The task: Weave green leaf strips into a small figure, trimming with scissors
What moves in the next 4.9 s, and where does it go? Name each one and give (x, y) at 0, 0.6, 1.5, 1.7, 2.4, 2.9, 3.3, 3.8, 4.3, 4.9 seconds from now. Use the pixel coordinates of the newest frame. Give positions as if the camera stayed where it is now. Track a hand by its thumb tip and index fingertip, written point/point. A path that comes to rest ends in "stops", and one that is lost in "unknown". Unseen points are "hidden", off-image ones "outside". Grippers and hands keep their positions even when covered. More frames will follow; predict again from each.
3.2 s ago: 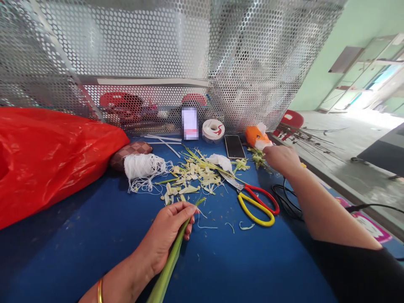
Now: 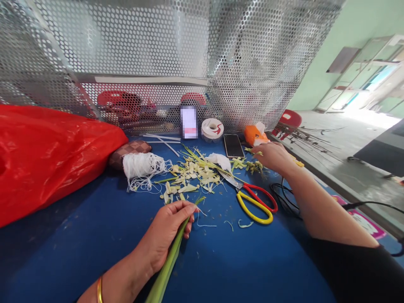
right hand: (258, 154)/(253, 152) (263, 159)/(254, 157) (268, 160)/(261, 161) (265, 163)/(261, 166) (261, 161)/(249, 160) (262, 162)/(256, 163) (253, 161)/(240, 159) (242, 165)/(246, 166) (252, 161)/(254, 165) (253, 153)/(258, 154)

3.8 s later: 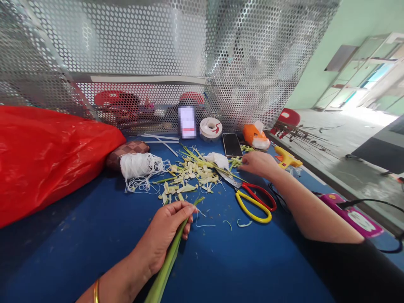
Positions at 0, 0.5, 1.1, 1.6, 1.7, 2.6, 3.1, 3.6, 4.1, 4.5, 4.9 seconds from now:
green leaf strip bundle: (172, 251) (172, 251) (172, 252) (170, 258) (169, 260) (166, 262) (159, 249) (162, 247) (166, 251) (169, 254) (172, 261)
scissors with red and yellow handles: (246, 194) (246, 194) (246, 194) (246, 194) (246, 194) (263, 181) (235, 211) (233, 233) (229, 229) (227, 227) (223, 222)
left hand: (197, 206)/(196, 214) (197, 206)/(196, 214) (197, 206)/(195, 215) (197, 208)/(197, 216) (196, 208)/(197, 216) (187, 204)/(191, 208) (180, 194)/(182, 195) (177, 198)/(180, 192) (179, 198)/(180, 190) (176, 200)/(180, 193) (183, 208)/(188, 196)
right hand: (240, 164)/(244, 165) (250, 160)/(253, 164) (251, 152)/(256, 153) (255, 158)/(256, 163) (261, 152)/(265, 154) (258, 184)/(254, 172) (238, 230)/(219, 204) (236, 269)/(211, 232) (228, 254)/(212, 216) (224, 250)/(214, 211) (228, 231)/(218, 205)

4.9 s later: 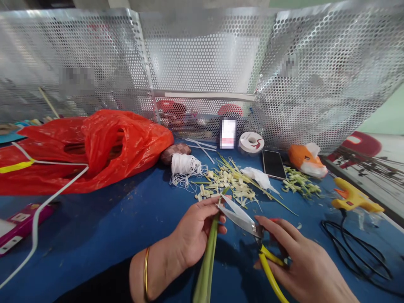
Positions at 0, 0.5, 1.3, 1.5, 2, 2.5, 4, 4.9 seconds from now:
green leaf strip bundle: (210, 252) (213, 257) (211, 259) (208, 257) (207, 254) (203, 258) (234, 238) (240, 233)
scissors with red and yellow handles: (261, 238) (262, 239) (267, 241) (280, 230) (268, 221) stops
left hand: (224, 209)/(229, 200) (229, 213)/(232, 207) (226, 212)/(229, 205) (223, 208)/(225, 199) (225, 205)/(219, 200) (231, 216)/(222, 206) (208, 184)/(213, 186) (216, 191)/(216, 194)
right hand: (263, 251)/(255, 219) (262, 248)/(256, 219) (263, 251)/(256, 222) (269, 236)/(269, 211) (274, 222)/(270, 213) (228, 202)/(228, 193) (217, 224)/(220, 229) (219, 215)/(223, 228)

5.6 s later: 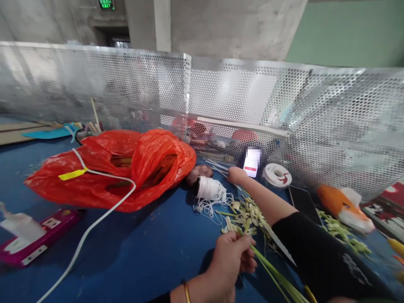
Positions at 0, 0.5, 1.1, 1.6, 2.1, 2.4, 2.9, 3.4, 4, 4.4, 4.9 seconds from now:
green leaf strip bundle: (268, 266) (262, 257) (267, 261) (309, 291) (345, 285) (334, 249) (321, 249) (324, 257) (317, 257) (305, 251) (286, 240)
thin white sticks: (219, 167) (214, 164) (214, 161) (228, 165) stops
left hand: (254, 235)/(252, 242) (258, 236)/(253, 244) (257, 234)/(253, 243) (269, 226)/(261, 228) (264, 242)/(268, 249) (315, 296)/(310, 299) (316, 295)/outside (318, 301)/outside (314, 293)/(307, 283) (292, 270)/(284, 264) (297, 268)/(289, 259)
right hand: (226, 177)/(227, 173) (222, 169)/(223, 165) (222, 168)/(223, 164) (275, 215)/(261, 226) (315, 296)/(290, 258) (323, 260)/(314, 272) (315, 267)/(315, 288) (323, 264)/(319, 269) (336, 266)/(328, 265) (336, 271)/(326, 271) (299, 283)/(292, 285)

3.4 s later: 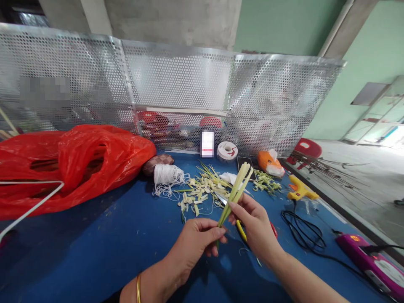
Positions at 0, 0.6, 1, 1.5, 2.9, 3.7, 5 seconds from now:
green leaf strip bundle: (234, 199) (228, 200) (221, 199) (209, 195) (236, 229) (228, 208) (223, 228)
left hand: (228, 226)/(227, 234) (222, 222)/(225, 219) (214, 214)/(213, 213) (208, 209)/(210, 207) (232, 235)/(232, 249) (223, 220)/(220, 222) (226, 226)/(226, 226)
right hand: (229, 203)/(230, 207) (234, 200)/(234, 202) (232, 203)/(230, 206) (217, 220)/(214, 224) (216, 217)/(222, 222) (232, 205)/(231, 206) (226, 211)/(226, 211)

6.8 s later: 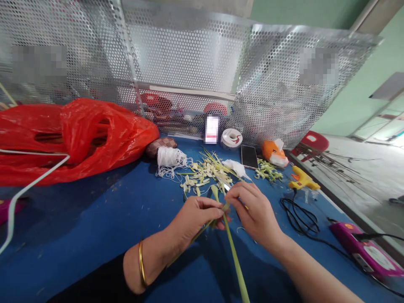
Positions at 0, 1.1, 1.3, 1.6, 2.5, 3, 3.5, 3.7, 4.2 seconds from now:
green leaf strip bundle: (225, 219) (221, 215) (221, 217) (223, 209) (212, 197) (212, 199) (214, 205) (215, 204) (218, 206)
left hand: (228, 214)/(233, 216) (222, 214)/(225, 214) (224, 216)/(228, 216) (224, 205)/(227, 203) (215, 193)/(209, 192) (216, 199)/(207, 196) (222, 197)/(215, 199) (220, 195)/(214, 200) (223, 199)/(215, 203)
right hand: (232, 195)/(229, 204) (331, 157)/(328, 161) (306, 157)/(303, 160) (251, 174)/(245, 168) (230, 199)/(225, 198) (232, 200)/(226, 196) (220, 209)/(220, 211) (221, 203)/(220, 209) (222, 206)/(218, 203)

